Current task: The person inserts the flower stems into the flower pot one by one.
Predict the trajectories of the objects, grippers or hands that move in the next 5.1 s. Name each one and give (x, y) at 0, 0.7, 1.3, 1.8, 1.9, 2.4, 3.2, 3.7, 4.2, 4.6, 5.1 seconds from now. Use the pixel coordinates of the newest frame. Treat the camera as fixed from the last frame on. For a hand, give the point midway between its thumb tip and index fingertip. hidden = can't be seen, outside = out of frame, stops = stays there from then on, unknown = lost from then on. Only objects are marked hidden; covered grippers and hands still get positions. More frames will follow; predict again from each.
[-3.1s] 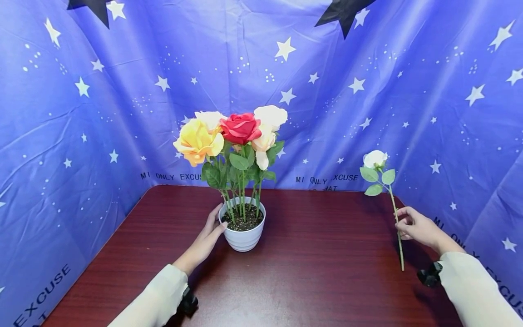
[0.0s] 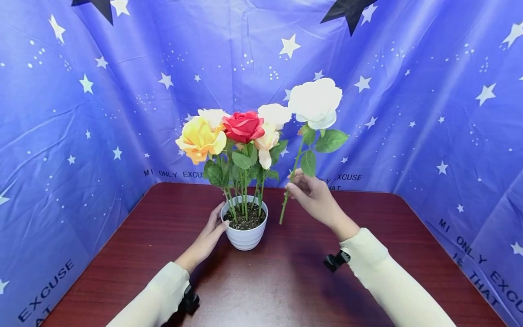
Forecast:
white rose with leafy stem: (303, 142) (274, 144) (268, 149) (270, 150) (270, 150) (264, 153) (245, 161) (267, 164) (257, 164) (251, 164) (249, 164)
right hand: (293, 184) (265, 187) (260, 190) (260, 190) (260, 191) (257, 197) (258, 200) (258, 201) (254, 202) (256, 203) (258, 205)

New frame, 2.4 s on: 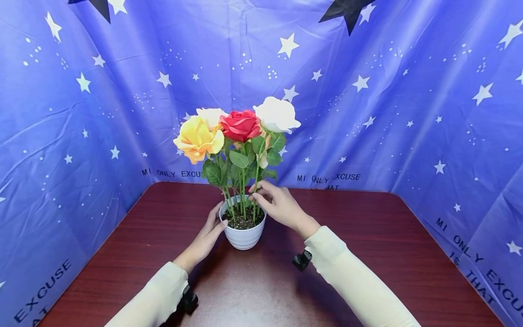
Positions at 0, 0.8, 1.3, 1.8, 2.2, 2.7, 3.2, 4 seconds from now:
white rose with leafy stem: (262, 153) (243, 160) (265, 163) (256, 164) (249, 164) (248, 164) (245, 165) (241, 167)
right hand: (255, 196) (256, 199) (256, 200) (253, 201) (254, 203) stops

